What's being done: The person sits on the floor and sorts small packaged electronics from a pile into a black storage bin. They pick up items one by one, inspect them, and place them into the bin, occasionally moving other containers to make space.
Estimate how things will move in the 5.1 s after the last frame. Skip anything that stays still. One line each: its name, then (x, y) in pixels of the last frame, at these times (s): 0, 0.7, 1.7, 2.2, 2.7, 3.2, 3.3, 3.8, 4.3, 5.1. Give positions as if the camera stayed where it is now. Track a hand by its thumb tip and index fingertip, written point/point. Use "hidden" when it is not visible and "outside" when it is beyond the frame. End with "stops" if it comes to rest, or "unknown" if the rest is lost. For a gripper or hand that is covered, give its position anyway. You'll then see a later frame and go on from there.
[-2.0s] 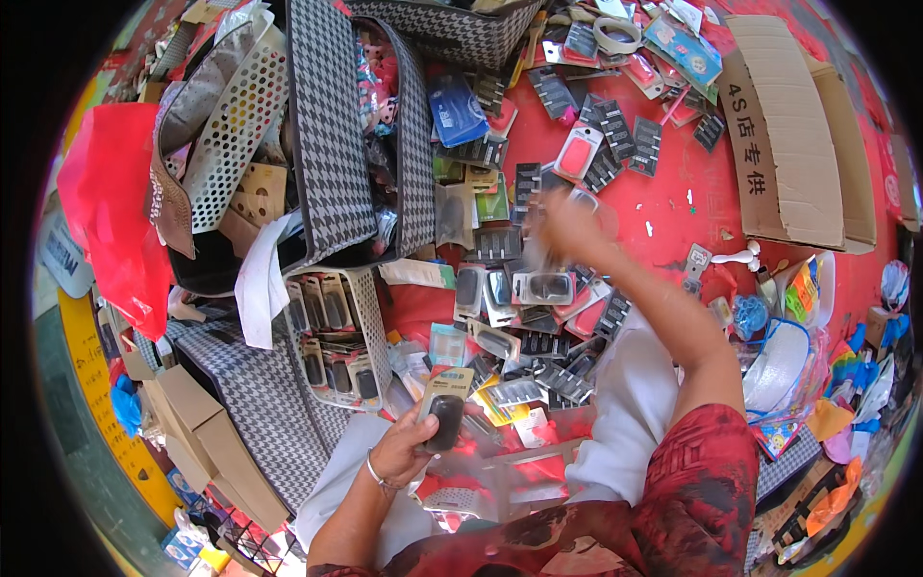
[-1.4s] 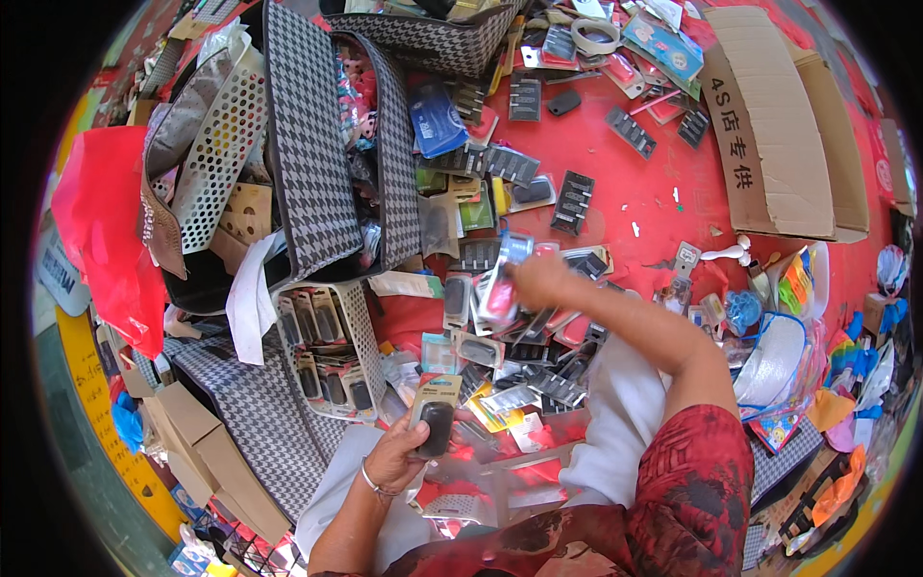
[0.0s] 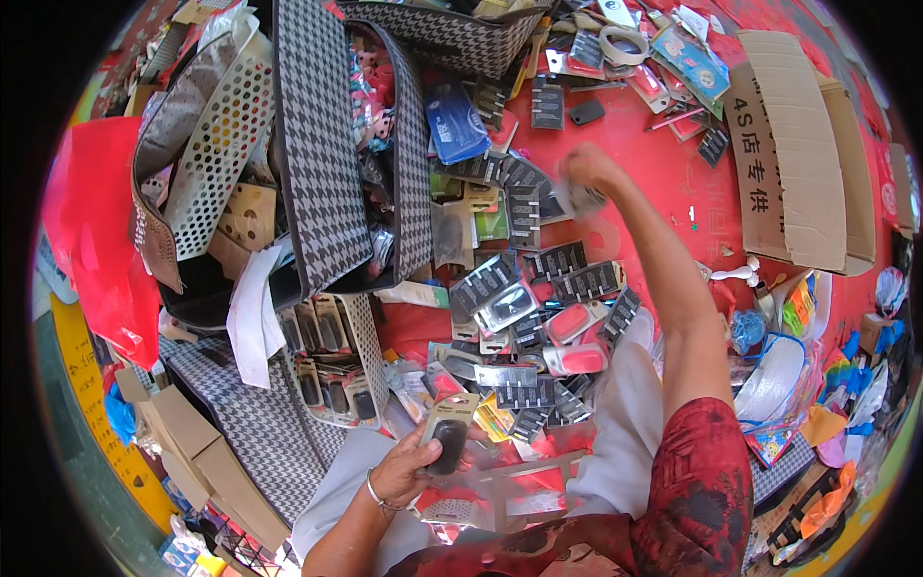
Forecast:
black key case in yellow blister pack: (447, 437) (432, 429) (453, 483) (366, 509) (343, 507) (400, 496) (434, 483) (397, 479) (424, 484) (424, 493)
grey wiping cloth: (578, 198) (531, 156) (578, 261) (614, 311) (501, 492) (373, 538) (407, 520) (553, 476) (389, 548) (470, 528)
card of black clips: (547, 104) (541, 100) (586, 205) (591, 219) stops
left hand: (436, 443)/(460, 421) (422, 432)/(447, 407) (445, 495)/(466, 451) (328, 514)/(388, 480) (300, 506)/(342, 487) (358, 490)/(402, 478) (390, 483)/(440, 460) (341, 464)/(405, 465) (369, 462)/(421, 461) (370, 477)/(434, 477)
right hand: (556, 172)/(563, 172) (532, 123)/(534, 116) (573, 236)/(573, 215) (611, 289)/(613, 274) (556, 508)/(483, 463) (390, 545)/(393, 541) (413, 525)/(425, 520) (552, 488)/(563, 449) (414, 552)/(391, 553) (475, 533)/(466, 522)

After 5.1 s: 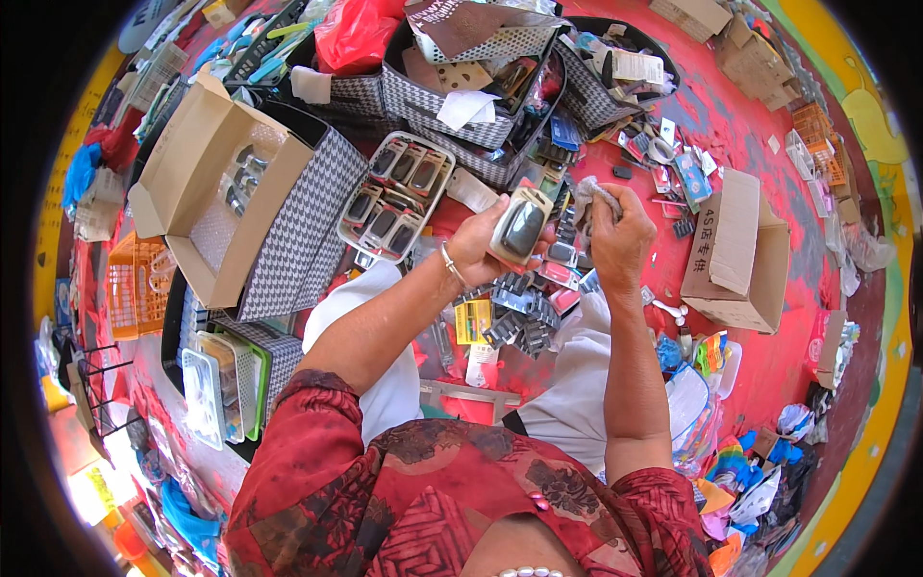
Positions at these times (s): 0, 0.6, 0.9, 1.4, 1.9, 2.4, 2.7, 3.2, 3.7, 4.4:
black key case in yellow blister pack: (521, 226) (509, 207) (515, 207) (524, 216) (505, 212) (502, 208) (495, 214) (493, 209) (487, 283) (536, 420)
grey wiping cloth: (593, 198) (551, 243) (582, 228) (547, 222) (518, 259) (509, 226) (568, 211) (562, 232) (482, 319) (641, 302)
left hand: (504, 194)/(544, 210) (483, 178)/(527, 189) (507, 188)/(532, 192) (512, 199)/(532, 204) (495, 195)/(512, 198) (505, 199)/(523, 205) (482, 193)/(500, 196) (483, 193)/(510, 197) (484, 283)/(511, 280) (509, 411)/(560, 386)
right hand: (593, 202)/(594, 192) (557, 233)/(549, 227) (602, 203)/(592, 192) (544, 222)/(549, 210) (520, 258)/(520, 248) (510, 246)/(509, 236) (577, 214)/(577, 204) (569, 232)/(570, 221) (486, 333)/(492, 315) (651, 313)/(666, 292)

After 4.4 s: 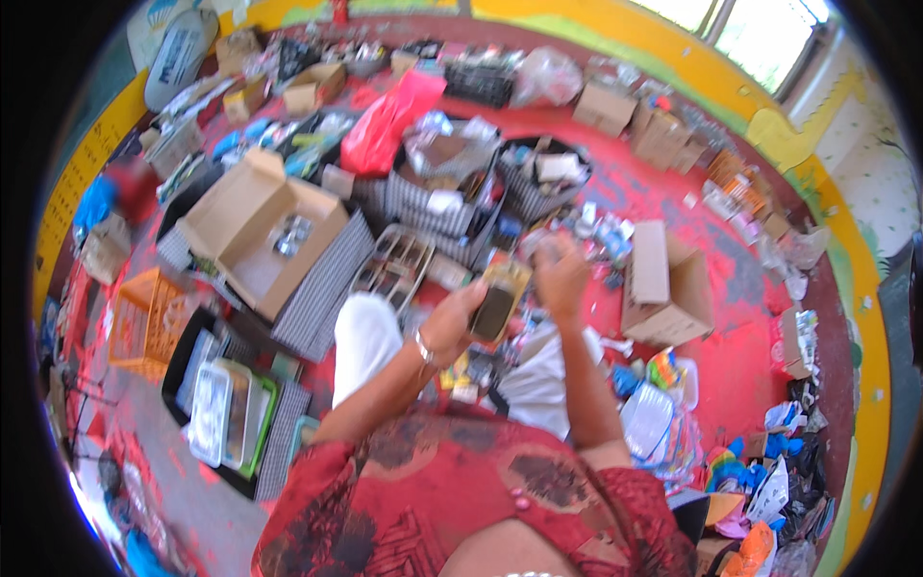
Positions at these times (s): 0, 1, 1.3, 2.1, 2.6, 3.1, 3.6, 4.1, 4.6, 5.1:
black key case in yellow blister pack: (498, 303) (472, 279) (458, 268) (474, 273) (456, 264) (480, 320) (475, 326) (471, 320) (505, 317) (473, 316)
grey wiping cloth: (539, 247) (541, 252) (459, 312) (488, 292) (486, 328) (534, 331) (532, 323) (479, 302) (527, 338) (495, 340)
left hand: (481, 282)/(508, 290) (451, 256)/(489, 263) (438, 254)/(473, 258) (464, 254)/(483, 259) (436, 254)/(456, 250) (455, 285)/(468, 281) (465, 302)/(479, 310) (462, 303)/(471, 310) (486, 314)/(493, 322) (486, 327)/(475, 303)
right hand: (545, 249)/(552, 241) (549, 247)/(550, 236) (472, 303)/(472, 298) (497, 290)/(502, 281) (488, 285)/(481, 284) (513, 312)/(513, 314) (503, 304)/(502, 307) (490, 282)/(492, 277) (516, 296)/(505, 293) (477, 310)/(476, 308)

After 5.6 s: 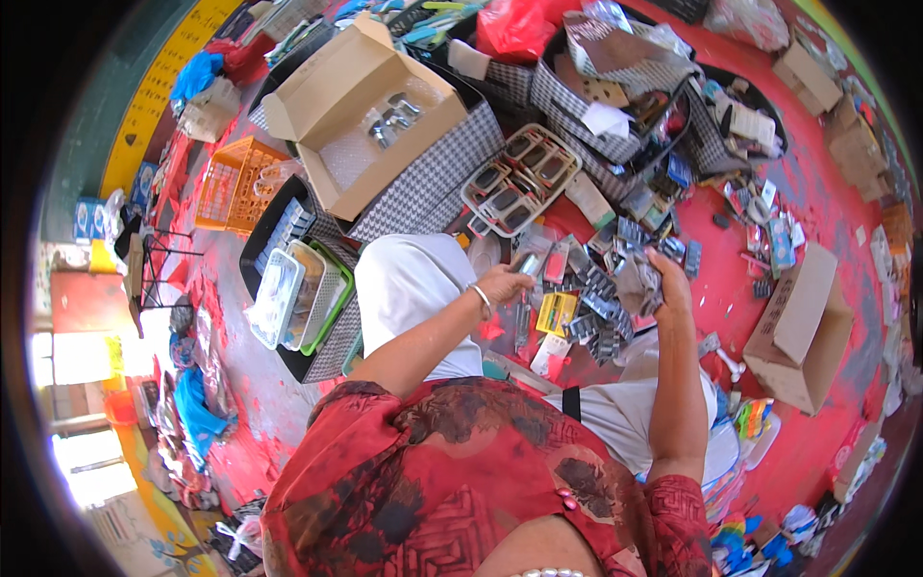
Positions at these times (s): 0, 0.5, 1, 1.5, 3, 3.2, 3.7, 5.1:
black key case in yellow blister pack: (525, 267) (485, 213) (502, 185) (505, 195) stops
grey wiping cloth: (639, 281) (648, 270) (645, 274) (729, 279) (619, 245) (615, 300) (556, 362) (518, 328)
left hand: (535, 282)/(531, 278) (490, 231)/(470, 210) (506, 206)/(488, 176) (494, 224)/(498, 192) (634, 256)/(637, 249) (607, 308)/(621, 303) (536, 348)/(550, 345) (540, 351)/(543, 342)
right hand: (653, 247)/(646, 250) (665, 239)/(662, 240) (659, 243)/(657, 245) (760, 264)/(753, 257) (641, 220)/(624, 223) (651, 240)/(642, 244) (560, 230)/(560, 232) (555, 219)/(555, 211)

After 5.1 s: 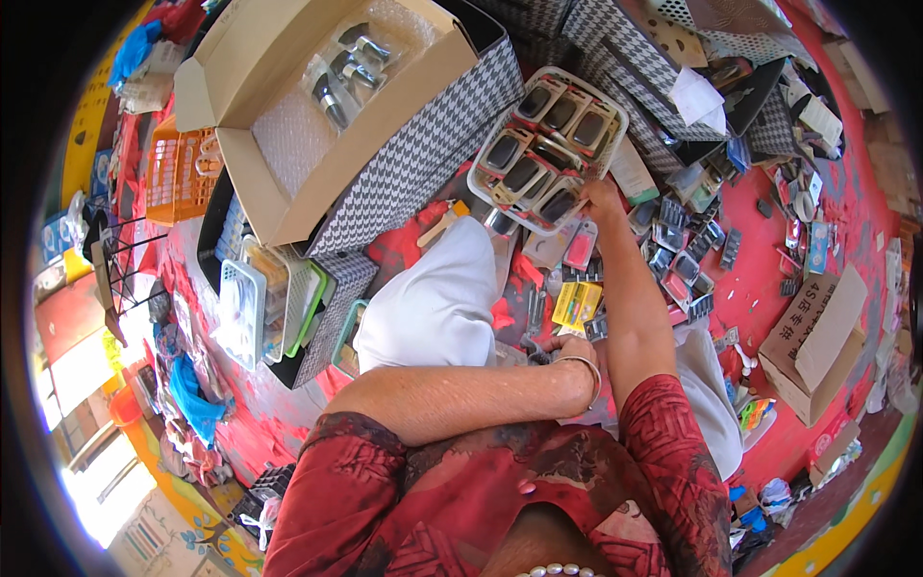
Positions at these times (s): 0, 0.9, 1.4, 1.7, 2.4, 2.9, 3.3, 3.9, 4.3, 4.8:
grey wiping cloth: (542, 358) (518, 351) (528, 355) (537, 354) (530, 352) (528, 348) (526, 345) (524, 340) (518, 344) (528, 357)
black key case in white blister pack: (502, 222) (497, 225) (508, 231) (568, 137) (552, 143) (545, 138) (552, 145) (555, 158) stops
left hand: (569, 393)/(572, 375) (540, 382)/(544, 364) (553, 395)/(557, 375) (556, 390)/(561, 367) (561, 382)/(561, 363) (545, 376)/(544, 366) (545, 373)/(535, 361) (552, 375)/(547, 366) (556, 379)/(549, 368) (544, 377)/(532, 365)
right hand: (581, 187)/(582, 176) (501, 240)/(503, 241) (534, 240)/(533, 235) (598, 143)/(591, 138) (568, 149)/(570, 154) (551, 147)/(553, 144) (534, 161)/(540, 135) (596, 164)/(603, 157) (569, 194)/(573, 176) (564, 178)/(574, 162)

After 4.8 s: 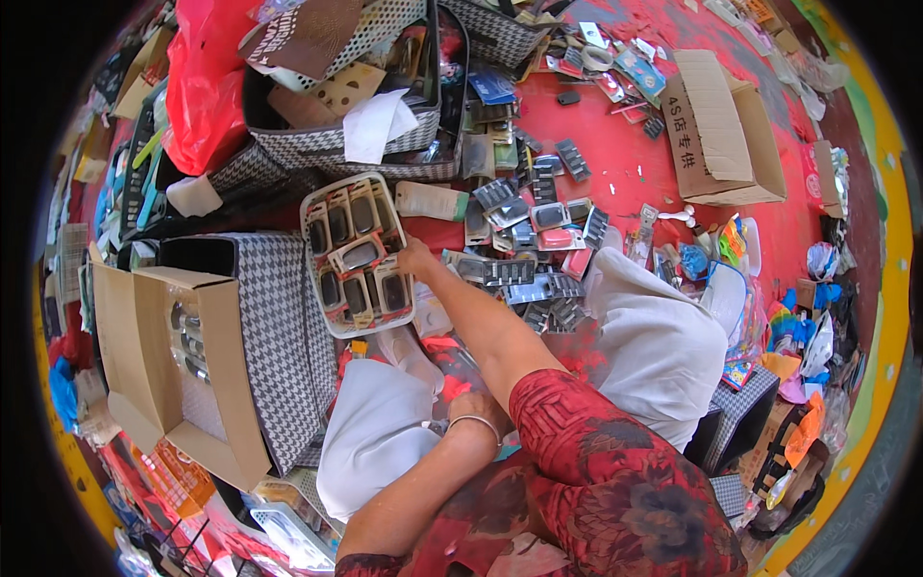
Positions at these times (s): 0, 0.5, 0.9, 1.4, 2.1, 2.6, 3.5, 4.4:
grey wiping cloth: (478, 416) (493, 419) (506, 422) (517, 378) (447, 363) (456, 409) (423, 439) (510, 349)
white plastic basket of key cases: (358, 254) (381, 283) (430, 273) (535, 194) (589, 187) (513, 204) (494, 228) (484, 221)
left hand: (500, 420)/(488, 416) (485, 419)/(487, 409) (487, 434)/(501, 410) (500, 409)/(503, 386) (438, 351)/(447, 329) (416, 403)/(430, 377) (405, 438)/(391, 382) (514, 334)/(513, 323)
right hand: (396, 257)/(394, 236) (434, 289)/(417, 267) (490, 287)/(478, 273) (581, 241)/(568, 225) (623, 227)/(611, 209) (553, 245)/(547, 240) (545, 255)/(540, 236) (520, 262)/(516, 253)

